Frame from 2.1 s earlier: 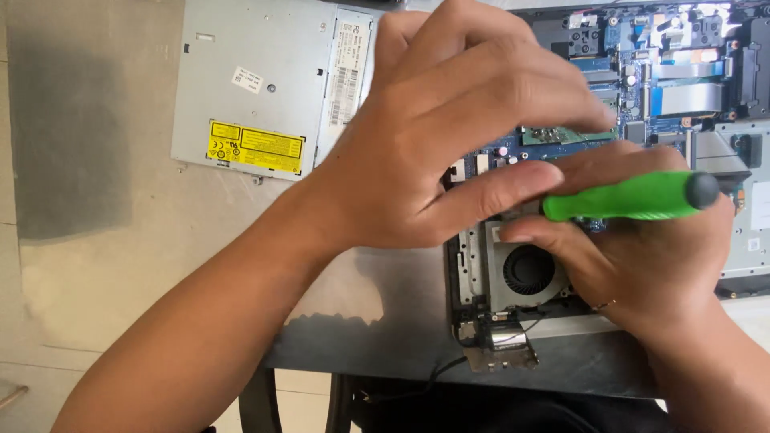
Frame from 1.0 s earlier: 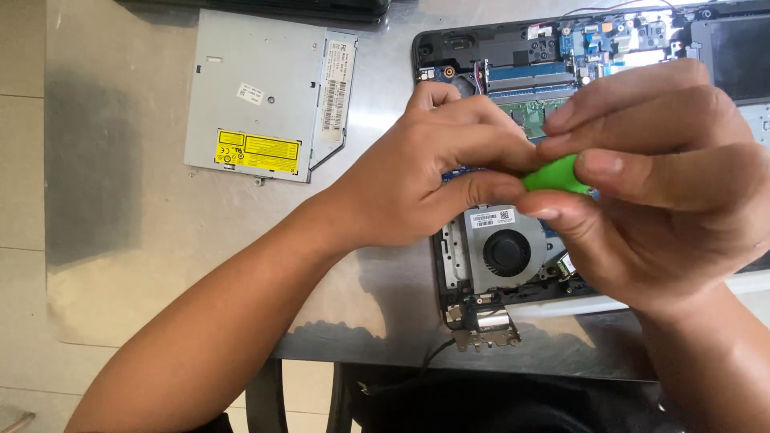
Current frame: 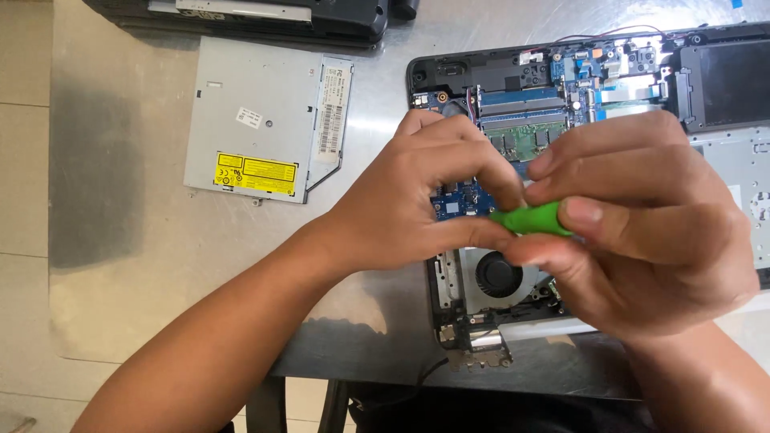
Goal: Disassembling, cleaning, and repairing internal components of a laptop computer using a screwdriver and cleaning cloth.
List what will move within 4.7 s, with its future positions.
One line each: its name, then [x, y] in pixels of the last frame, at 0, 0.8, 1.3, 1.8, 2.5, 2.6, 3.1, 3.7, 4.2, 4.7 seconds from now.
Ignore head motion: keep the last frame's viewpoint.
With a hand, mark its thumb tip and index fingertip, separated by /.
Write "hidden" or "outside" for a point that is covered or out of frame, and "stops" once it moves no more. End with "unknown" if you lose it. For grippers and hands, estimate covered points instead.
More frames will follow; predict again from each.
green-handled screwdriver: [523, 220] [526, 218] outside outside outside hidden hidden hidden hidden hidden
blue-handled screwdriver: hidden hidden hidden outside outside outside outside [660, 203] [626, 207] [655, 171]
left hand: [514, 257]/[518, 207] [499, 233]/[513, 201] [447, 116]/[462, 83] [475, 231]/[503, 113] [473, 223]/[495, 105] [473, 214]/[493, 95] [420, 115]/[430, 53] [414, 94]/[418, 40] [434, 121]/[445, 95] [424, 109]/[433, 91]
right hand: [526, 248]/[583, 219] [532, 248]/[571, 215] outside outside outside outside outside [636, 194]/[617, 170] [633, 223]/[621, 176] [639, 192]/[653, 153]

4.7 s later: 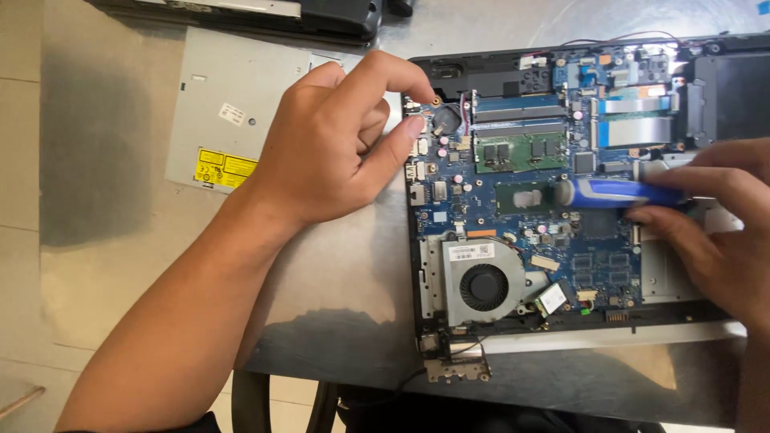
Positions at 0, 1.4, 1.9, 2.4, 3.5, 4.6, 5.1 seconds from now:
green-handled screwdriver: hidden hidden [579, 172] [515, 202] [456, 145] [537, 97] [648, 241]
blue-handled screwdriver: [656, 194] [686, 261] stops
left hand: [412, 120]/[420, 103] [441, 171]/[465, 160] [462, 223]/[467, 212] [452, 208]/[447, 199] [424, 142]/[418, 138] [434, 116]/[440, 112] [498, 217]/[505, 198]

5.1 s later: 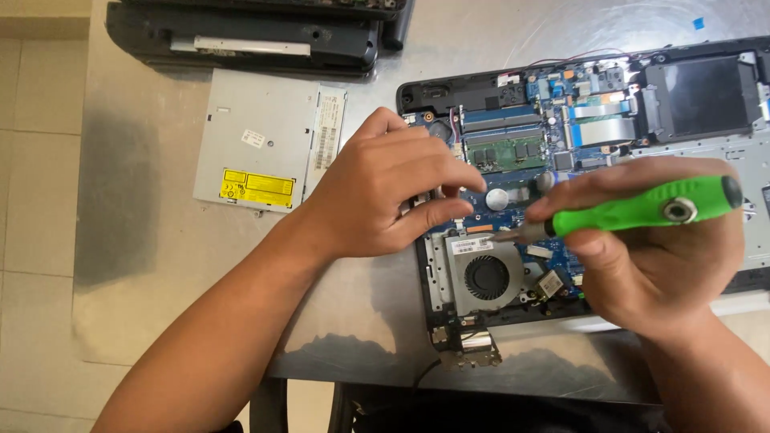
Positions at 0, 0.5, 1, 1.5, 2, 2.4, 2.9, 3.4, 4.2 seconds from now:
green-handled screwdriver: [602, 216] [517, 225] [504, 219] [492, 231] [478, 228] [620, 160] [605, 193] [671, 77] outside
blue-handled screwdriver: [556, 182] [556, 182] [556, 182] [556, 182] [556, 182] [556, 182] [568, 193] [624, 76] outside
left hand: [475, 209]/[480, 192] [467, 209]/[473, 192] [461, 213]/[467, 191] [460, 225]/[465, 189] [452, 192]/[458, 163] [406, 126]/[411, 99] [400, 133]/[406, 104] [392, 128]/[397, 96] [395, 125]/[401, 95]
right hand: [571, 234]/[608, 180] [489, 240]/[509, 199] [486, 229]/[496, 173] [475, 248]/[484, 208] [455, 248]/[471, 218] [597, 160]/[599, 149] [584, 211]/[595, 171] [661, 85]/[663, 49] outside

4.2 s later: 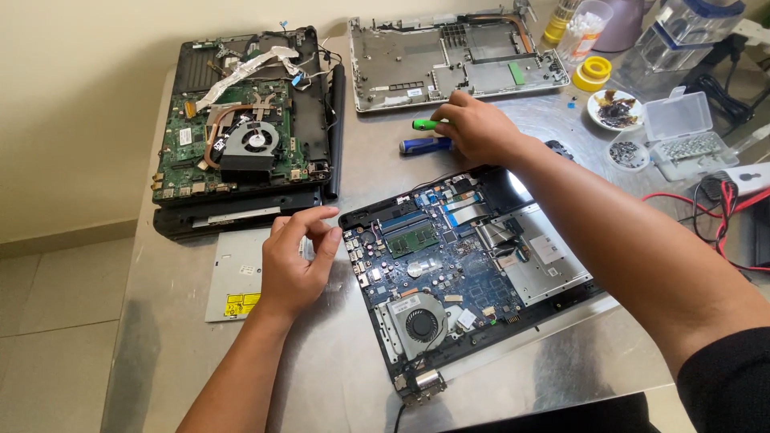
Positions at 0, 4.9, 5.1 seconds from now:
green-handled screwdriver: [433, 125] [492, 131] [492, 131]
blue-handled screwdriver: [440, 144] [485, 144] [485, 144]
small clear spray bottle: hidden outside [732, 337]
right hand: [433, 128]/[436, 121] outside outside/[742, 300]

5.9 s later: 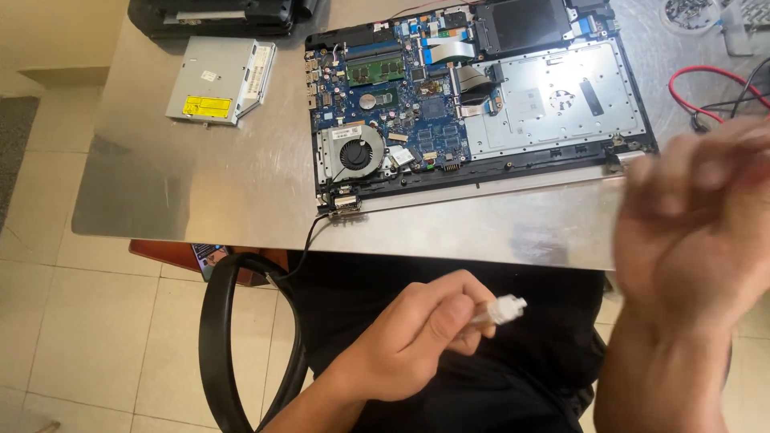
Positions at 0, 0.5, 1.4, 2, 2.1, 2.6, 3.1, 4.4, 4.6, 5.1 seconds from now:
small clear spray bottle: [491, 314] [476, 222] [486, 211] [492, 205] [494, 207] [508, 206] [525, 215] [540, 216] stops
left hand: [470, 302]/[490, 333] [471, 215]/[473, 209] [474, 207]/[476, 211] [490, 212]/[485, 204] [491, 213]/[486, 203] [511, 210]/[497, 199] [519, 210]/[511, 220] [540, 212]/[524, 201] [542, 209]/[529, 198] [531, 196]/[527, 210]
right hand: [764, 153]/[743, 152] [511, 189]/[515, 173] [505, 191]/[506, 178] [508, 198]/[512, 178] [508, 199]/[512, 179] [522, 202]/[528, 190] [549, 207]/[551, 192] [566, 211]/[577, 200] [575, 213]/[589, 196] [569, 212]/[582, 202]

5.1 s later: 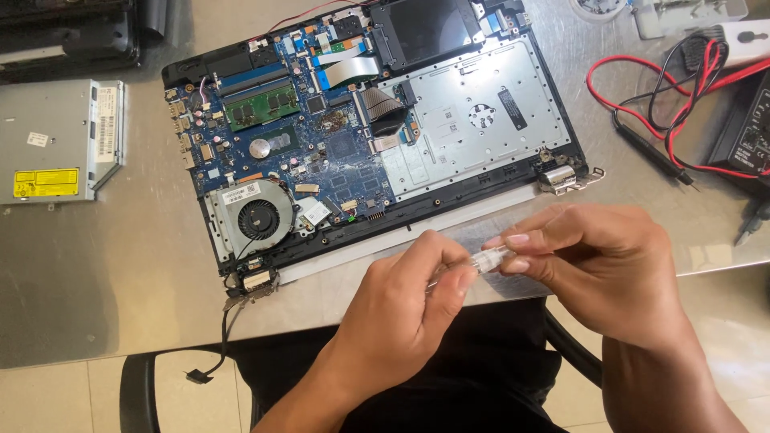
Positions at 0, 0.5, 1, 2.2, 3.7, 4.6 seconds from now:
small clear spray bottle: [475, 265] [493, 252] [508, 231] hidden [599, 149] [599, 149]
white cleaning cloth: hidden hidden outside outside outside [473, 211]
left hand: [464, 271]/[462, 275] [467, 256]/[483, 264] [494, 289]/[476, 279] [480, 256]/[463, 215] [481, 257]/[468, 190] [531, 286]/[544, 259]
right hand: [506, 264]/[519, 254] [521, 286]/[516, 221] [535, 226]/[520, 171] [491, 118]/[505, 134] outside [501, 249]/[509, 206]

